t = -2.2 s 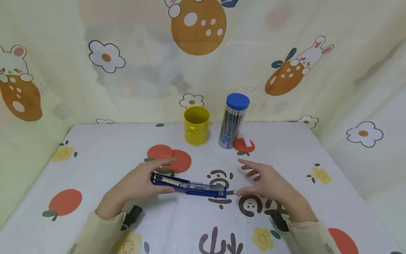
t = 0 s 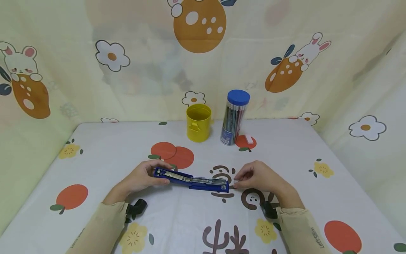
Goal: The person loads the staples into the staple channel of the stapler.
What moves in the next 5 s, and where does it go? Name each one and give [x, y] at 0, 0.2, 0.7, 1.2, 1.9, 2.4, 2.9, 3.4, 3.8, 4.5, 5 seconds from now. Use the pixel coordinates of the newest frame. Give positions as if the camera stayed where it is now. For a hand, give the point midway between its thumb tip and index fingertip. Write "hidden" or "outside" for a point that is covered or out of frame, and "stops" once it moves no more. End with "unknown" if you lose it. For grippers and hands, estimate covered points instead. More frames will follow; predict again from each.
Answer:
small silver strip of staples: [232, 186] [230, 180] [216, 180] [212, 181] [211, 181] [211, 181] [212, 182] hidden hidden hidden hidden
left hand: [178, 173] [178, 173] [178, 173] [178, 173] [178, 174] [178, 174] [178, 174] [178, 174] [178, 174] [177, 174] [192, 164]
right hand: [241, 182] [236, 179] [223, 180] [220, 182] [220, 182] [220, 184] [221, 185] [220, 185] [221, 186] [224, 178] [227, 172]

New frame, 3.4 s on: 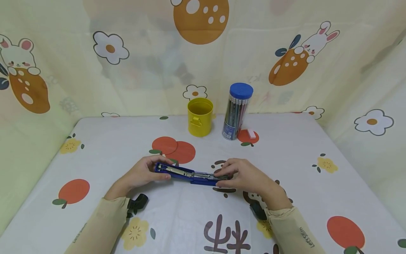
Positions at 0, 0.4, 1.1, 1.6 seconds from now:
left hand: [180, 168] [179, 169] [179, 168] [194, 159]
right hand: [222, 180] [223, 181] [225, 172] [229, 167]

